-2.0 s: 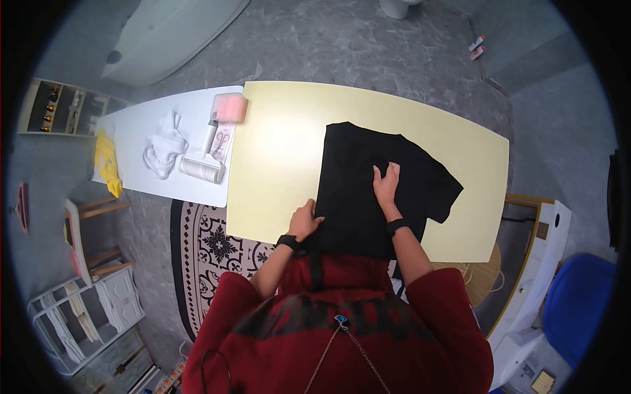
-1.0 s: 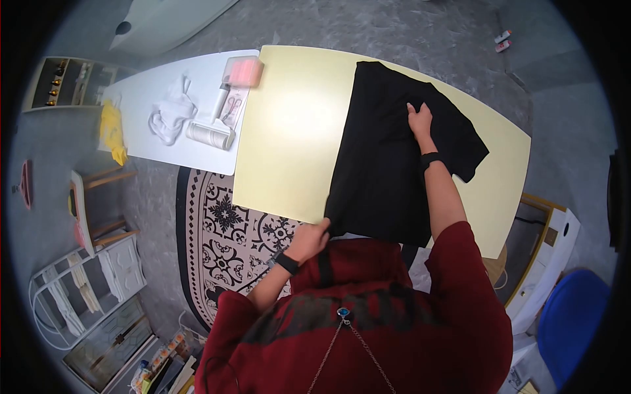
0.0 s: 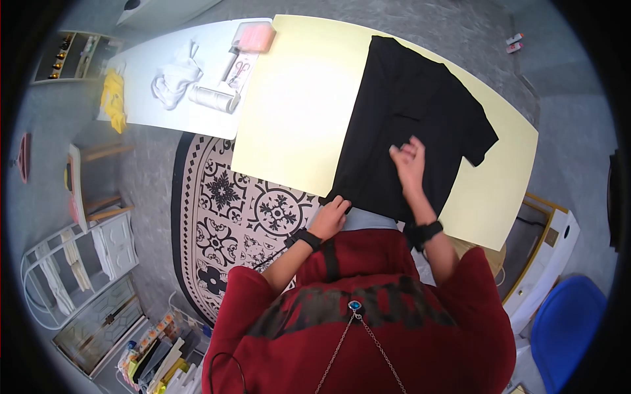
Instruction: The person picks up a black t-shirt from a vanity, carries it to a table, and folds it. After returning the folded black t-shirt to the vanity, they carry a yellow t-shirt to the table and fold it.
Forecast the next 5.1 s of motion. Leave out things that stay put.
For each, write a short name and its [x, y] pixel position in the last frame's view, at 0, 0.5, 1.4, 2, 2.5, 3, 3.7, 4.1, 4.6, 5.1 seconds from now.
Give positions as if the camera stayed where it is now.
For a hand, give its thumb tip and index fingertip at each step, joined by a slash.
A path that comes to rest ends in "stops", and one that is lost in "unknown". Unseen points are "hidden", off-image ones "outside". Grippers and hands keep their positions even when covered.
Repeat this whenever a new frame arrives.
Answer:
black HELLO t-shirt: [397, 126] [403, 140] [396, 148] [396, 147] [398, 143] [403, 140] [411, 135] [410, 129] [400, 126] [395, 130]
left hand: [344, 213]/[348, 206] [330, 214]/[327, 205] [332, 209]/[331, 201] [330, 207]/[331, 205] [324, 216]/[320, 216] [357, 204]/[363, 191] [370, 193]/[378, 161] [405, 127]/[402, 113] [405, 93]/[397, 98] [393, 94]/[387, 88]
right hand: [392, 149]/[410, 140] [362, 185]/[366, 186] [358, 216]/[353, 207] [363, 215]/[360, 209] [363, 216]/[364, 215] [396, 189]/[399, 188] [480, 133]/[484, 133] [441, 95]/[451, 92] [417, 132]/[431, 120] [405, 131]/[412, 127]

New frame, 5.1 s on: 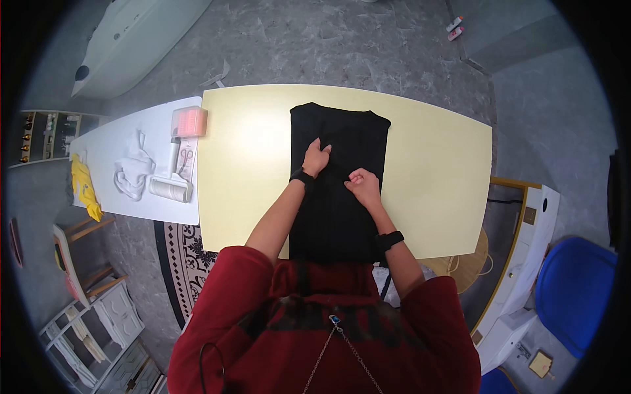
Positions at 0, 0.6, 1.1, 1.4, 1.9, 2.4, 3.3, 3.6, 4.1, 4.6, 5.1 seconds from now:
black HELLO t-shirt: [337, 183] [337, 182] [338, 179] [339, 180] [337, 184] [335, 178] [336, 191] [338, 196] [334, 181] [333, 180] [333, 205]
left hand: [329, 146]/[324, 140] [324, 140]/[319, 138] [322, 132]/[317, 132] [318, 129]/[311, 128] [338, 194]/[356, 169] [339, 160]/[352, 138] [356, 257]/[349, 257] [358, 264]/[354, 255] [340, 275]/[339, 267] [305, 255]/[298, 248] [299, 273]/[302, 269]
right hand: [346, 184]/[353, 178] [382, 139]/[382, 124] [390, 121]/[391, 121] [392, 121]/[391, 119] [376, 194]/[386, 187] [375, 242]/[382, 239] [349, 276]/[352, 269] [341, 281]/[345, 276] [360, 273]/[367, 262] [353, 260]/[359, 248] [358, 278]/[357, 270]

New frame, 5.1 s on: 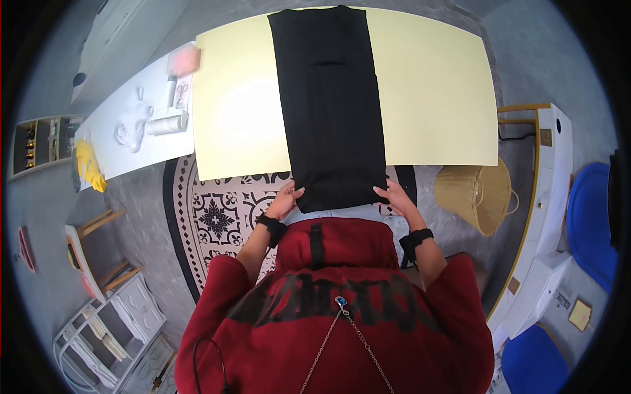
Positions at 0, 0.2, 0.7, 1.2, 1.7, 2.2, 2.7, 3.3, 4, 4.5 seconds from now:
black HELLO t-shirt: [331, 106] [330, 108] [326, 116] [323, 104] [322, 93] [322, 92] [323, 91] [324, 92] [324, 95] [320, 89]
left hand: [304, 188]/[308, 185] [307, 198]/[302, 190] [300, 229]/[309, 215] [291, 175]/[290, 167] [289, 103]/[288, 99] [287, 101]/[272, 104] [284, 113]/[275, 97] [278, 109]/[265, 97] [277, 158]/[269, 147] [290, 143]/[289, 105]
right hand: [374, 189]/[372, 183] [376, 196]/[381, 182] [382, 205]/[381, 191] [377, 163]/[380, 158] [360, 101]/[364, 97] [359, 100]/[371, 100] [362, 105]/[372, 100] [372, 112]/[382, 102] [367, 158]/[377, 141] [349, 138]/[354, 101]

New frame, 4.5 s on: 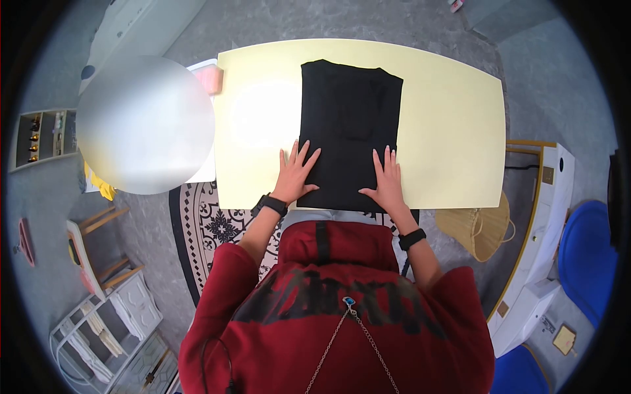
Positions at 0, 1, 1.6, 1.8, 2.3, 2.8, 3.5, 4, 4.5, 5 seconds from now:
black HELLO t-shirt: [348, 136] [347, 118] [345, 147] [345, 148] [346, 152] [362, 147] [360, 171] [404, 302] [361, 374] outside
left hand: [314, 185]/[317, 150] [311, 69]/[309, 67] [299, 183]/[308, 176] [293, 187]/[302, 174] [325, 190]/[320, 147] [374, 233]/[378, 217] [332, 170]/[331, 158] [415, 276]/[419, 272] [378, 365]/[378, 362] [385, 393]/[383, 392]
right hand: [369, 185]/[379, 152] [390, 76]/[392, 75] [397, 186]/[395, 181] [400, 177]/[400, 170] [362, 142]/[381, 130] [316, 154]/[321, 143] [383, 193]/[387, 186] [383, 313]/[388, 309] [343, 374]/[344, 371] outside

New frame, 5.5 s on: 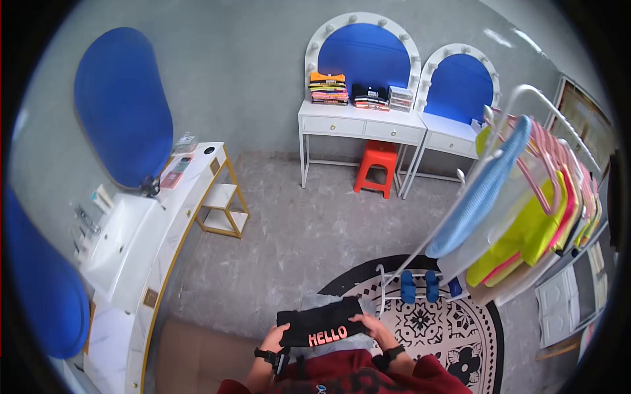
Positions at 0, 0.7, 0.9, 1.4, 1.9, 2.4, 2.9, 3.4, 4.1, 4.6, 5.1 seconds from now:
black HELLO t-shirt: [320, 324] [324, 148] [342, 126] [366, 85] [368, 89] [374, 90] [374, 90] hidden hidden hidden hidden
left hand: [289, 324]/[294, 321] [305, 153]/[308, 155] [324, 127]/[327, 129] [352, 84]/[354, 85] [358, 92]/[355, 93] [372, 94]/[374, 91] [367, 167]/[371, 172] [370, 220]/[373, 226] [375, 313]/[379, 312] outside outside
right hand: [351, 319]/[348, 316] [344, 153]/[345, 155] [361, 132]/[360, 133] [381, 89]/[381, 89] [384, 96]/[387, 97] [388, 99]/[389, 99] [361, 176]/[364, 182] [326, 230]/[320, 230] [330, 335]/[323, 338] outside outside

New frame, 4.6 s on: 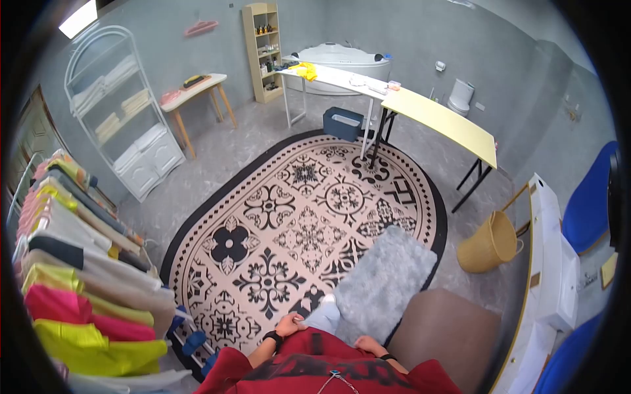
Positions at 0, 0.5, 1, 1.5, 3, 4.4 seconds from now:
yellow t-shirt: [305, 71] [305, 71] [305, 71] [305, 71] [315, 56] [354, 58]
left hand: [305, 327]/[300, 320] [311, 237]/[307, 241] [305, 174]/[302, 178] [303, 106]/[294, 103] [312, 57]/[313, 51] [356, 59]/[361, 59]
right hand: [352, 345]/[354, 346] [368, 228]/[369, 229] [353, 152]/[354, 155] [334, 102]/[334, 102] [329, 53]/[327, 54] [351, 58]/[369, 61]

